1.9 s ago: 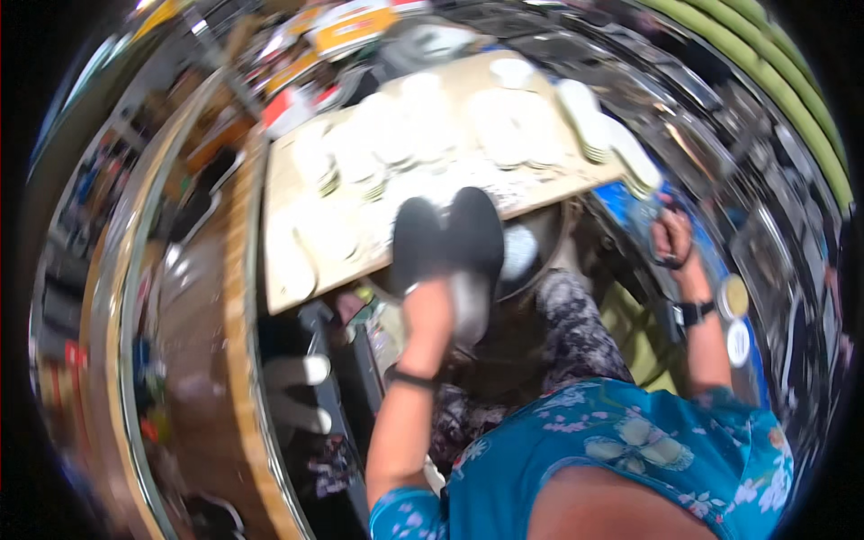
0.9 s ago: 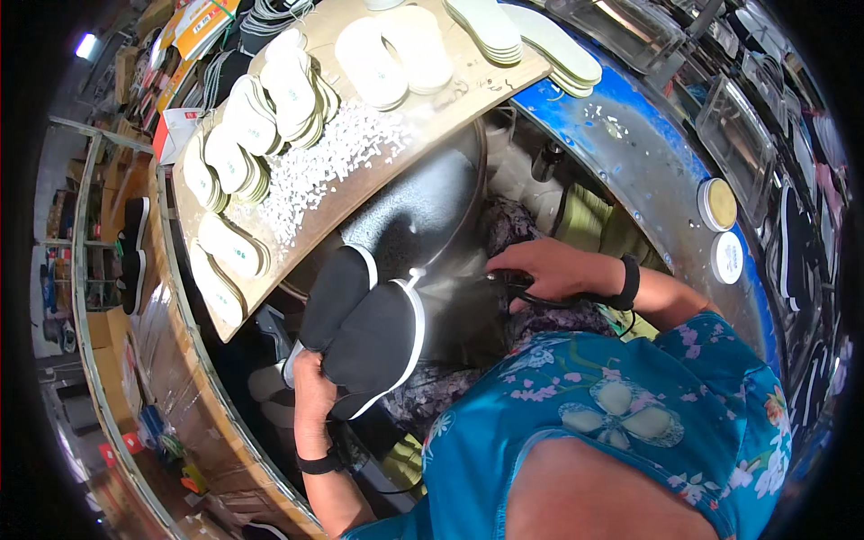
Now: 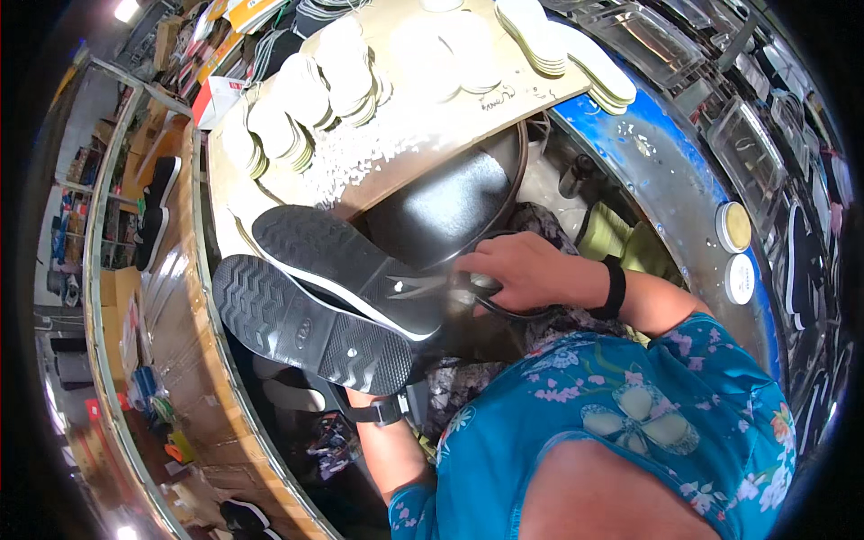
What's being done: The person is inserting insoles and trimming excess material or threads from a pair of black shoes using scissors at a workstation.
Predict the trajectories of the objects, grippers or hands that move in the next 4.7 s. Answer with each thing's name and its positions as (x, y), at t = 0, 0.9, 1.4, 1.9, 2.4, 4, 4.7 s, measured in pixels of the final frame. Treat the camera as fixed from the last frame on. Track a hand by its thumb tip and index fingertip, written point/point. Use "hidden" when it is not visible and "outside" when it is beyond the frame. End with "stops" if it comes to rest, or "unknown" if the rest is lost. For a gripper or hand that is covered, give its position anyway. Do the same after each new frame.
pair of black shoes with black treaded soles: (328, 297) (360, 275) (374, 250) (386, 262) (374, 245) (183, 459) outside
black-handled scissors: (462, 286) (483, 305) (514, 278) (484, 285) (507, 254) (492, 219) (451, 211)
left hand: (356, 331)/(368, 319) (379, 292)/(400, 283) (371, 285)/(396, 276) (388, 274)/(410, 270) (382, 242)/(397, 244) (243, 430)/(239, 447) (273, 490)/(233, 483)
right hand: (482, 312)/(459, 268) (505, 315)/(482, 284) (521, 308)/(505, 259) (509, 305)/(487, 271) (498, 276)/(483, 255) (491, 243)/(484, 218) (464, 230)/(448, 204)

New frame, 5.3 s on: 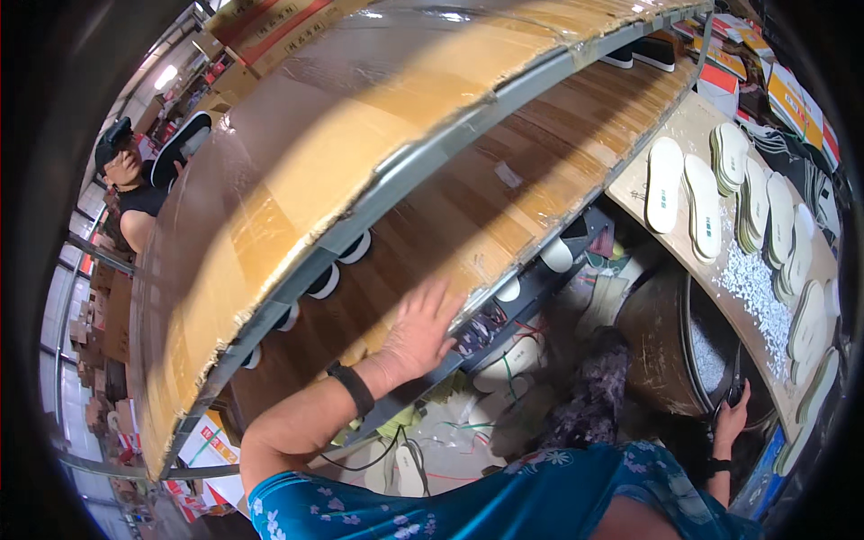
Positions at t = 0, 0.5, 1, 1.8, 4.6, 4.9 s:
left hand: (452, 342)/(462, 294) (447, 338)/(459, 292) (448, 343)/(460, 297) (451, 342)/(461, 296) (753, 434)/(757, 417) (710, 347)/(716, 365)

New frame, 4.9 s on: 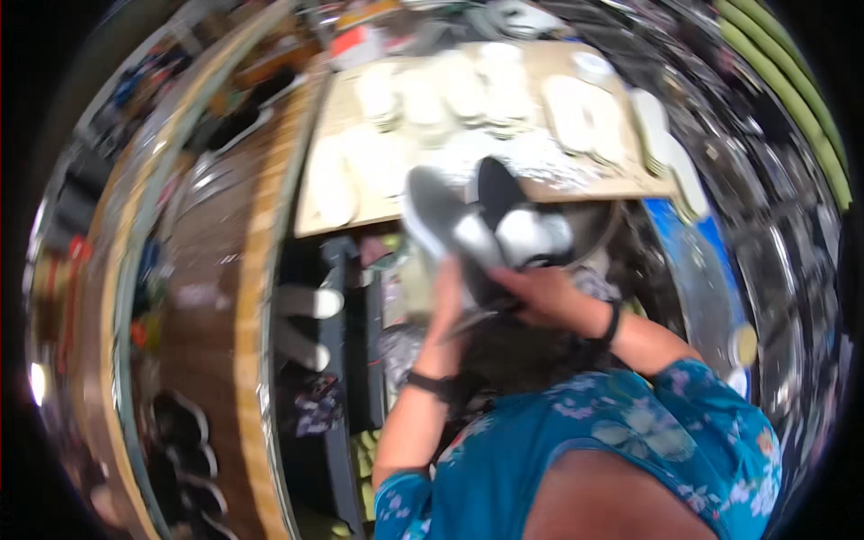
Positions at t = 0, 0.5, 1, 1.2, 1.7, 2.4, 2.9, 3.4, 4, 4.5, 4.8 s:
black-handled scissors: hidden hidden (578, 230) (584, 235) (573, 274) (538, 261) (559, 278) (682, 286) (715, 325) stops
pair of black slip-on shoes with white rims: (483, 232) (569, 231) (517, 234) (518, 238) (442, 286) (460, 320) (473, 303) (455, 265) (490, 242) (514, 244) (514, 244)
left hand: (456, 255)/(484, 256) (578, 275)/(572, 260) (544, 244)/(519, 236) (519, 237)/(516, 238) (475, 287)/(486, 282) (458, 341)/(469, 337) (468, 303)/(475, 303) (474, 254)/(484, 254) (471, 241)/(472, 240) (576, 162)/(559, 151) (581, 155)/(569, 139)
right hand: (520, 307)/(492, 270) (623, 241)/(634, 204) (580, 248)/(580, 211) (580, 247)/(584, 219) (563, 275)/(559, 254) (535, 283)/(540, 266) (553, 298)/(555, 268) (676, 292)/(687, 284) (573, 277)/(578, 222) (606, 177)/(607, 160) (610, 163)/(610, 158)

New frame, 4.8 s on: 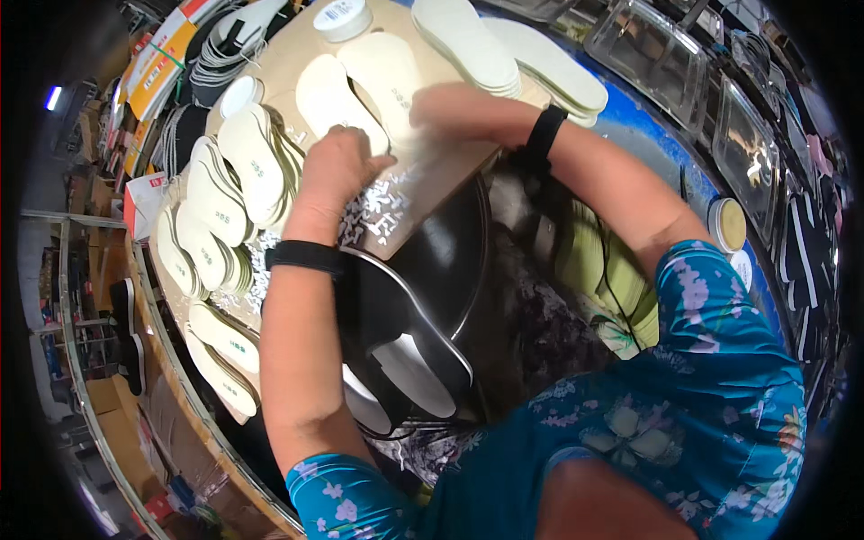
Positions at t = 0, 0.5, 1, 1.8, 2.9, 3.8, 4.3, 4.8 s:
pair of black slip-on shoes with white rims: (394, 344) (394, 344) (394, 344) (394, 344) (394, 344) (357, 346) (335, 351) (366, 313)
white insole: (337, 108) (210, 211) (345, 361) (340, 344) (364, 419) (367, 404) (349, 407) (387, 361)
white insole: (387, 84) (427, 38) (389, 370) (366, 298) (451, 382) (438, 352) hidden hidden
left hand: (387, 162)/(360, 149) (224, 307)/(205, 273) (400, 416)/(353, 405) (384, 389)/(319, 375) (363, 416)/(368, 426) (356, 370)/(350, 372) (351, 374)/(348, 370) (367, 350)/(359, 343)
right hand: (431, 136)/(428, 128) (487, 49)/(468, 41) (446, 407)/(420, 377) (404, 340)/(378, 302) (458, 406)/(456, 390) (417, 336)/(409, 334) (399, 334)/(400, 327) (420, 294)/(426, 289)

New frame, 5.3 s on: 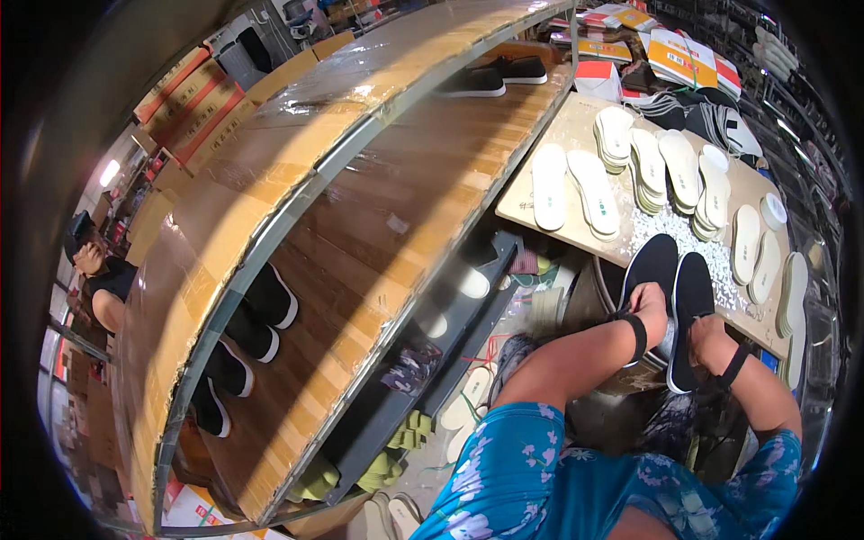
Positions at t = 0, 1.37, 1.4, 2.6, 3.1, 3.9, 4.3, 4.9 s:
pair of black slip-on shoes with white rims: (671, 308) (663, 311) (662, 310) (669, 308) (662, 305) (657, 301) (657, 309) (577, 207)
white insole: hidden hidden hidden hidden hidden (641, 307) (650, 323) (570, 180)
white insole: hidden hidden hidden hidden hidden (683, 339) (682, 345) (626, 177)
left hand: (630, 320)/(631, 316) (649, 312)/(646, 309) (648, 312)/(646, 309) (653, 316)/(653, 305) (649, 314)/(648, 304) (650, 369)/(659, 329) (664, 388)/(671, 351) (622, 225)/(593, 220)
right hand: (693, 357)/(695, 340) (680, 320)/(682, 314) (680, 321)/(681, 315) (681, 295)/(676, 277) (678, 305)/(677, 296) (698, 343)/(695, 335) (689, 352)/(691, 339) (684, 360)/(687, 356)

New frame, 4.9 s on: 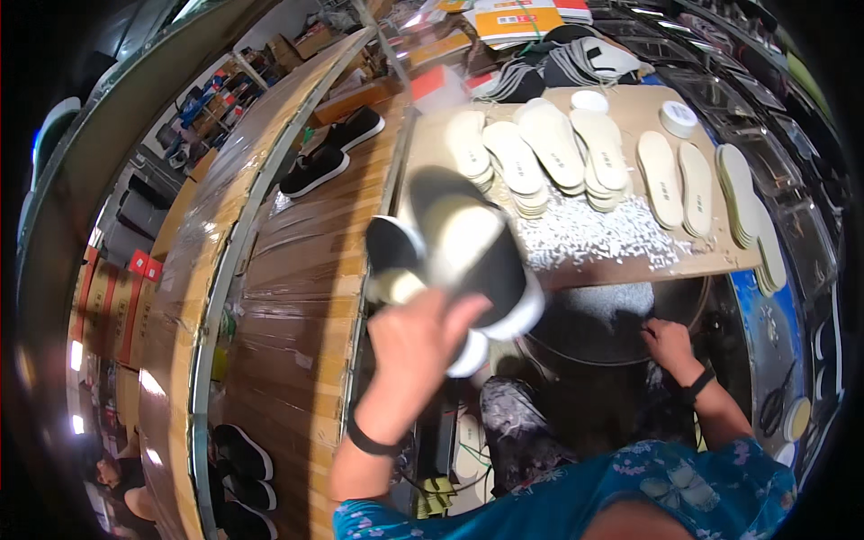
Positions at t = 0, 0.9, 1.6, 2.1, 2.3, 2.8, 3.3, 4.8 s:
black-handled scissors: (775, 402) (775, 402) (775, 402) (775, 402) (775, 402) (775, 402) (773, 394) (659, 356)
pair of black slip-on shoes with white rims: (452, 263) (308, 211) stops
pair of black slip-on shoes with white rims: hidden hidden (838, 308) hidden (822, 269) (627, 314) (612, 311) (560, 394)

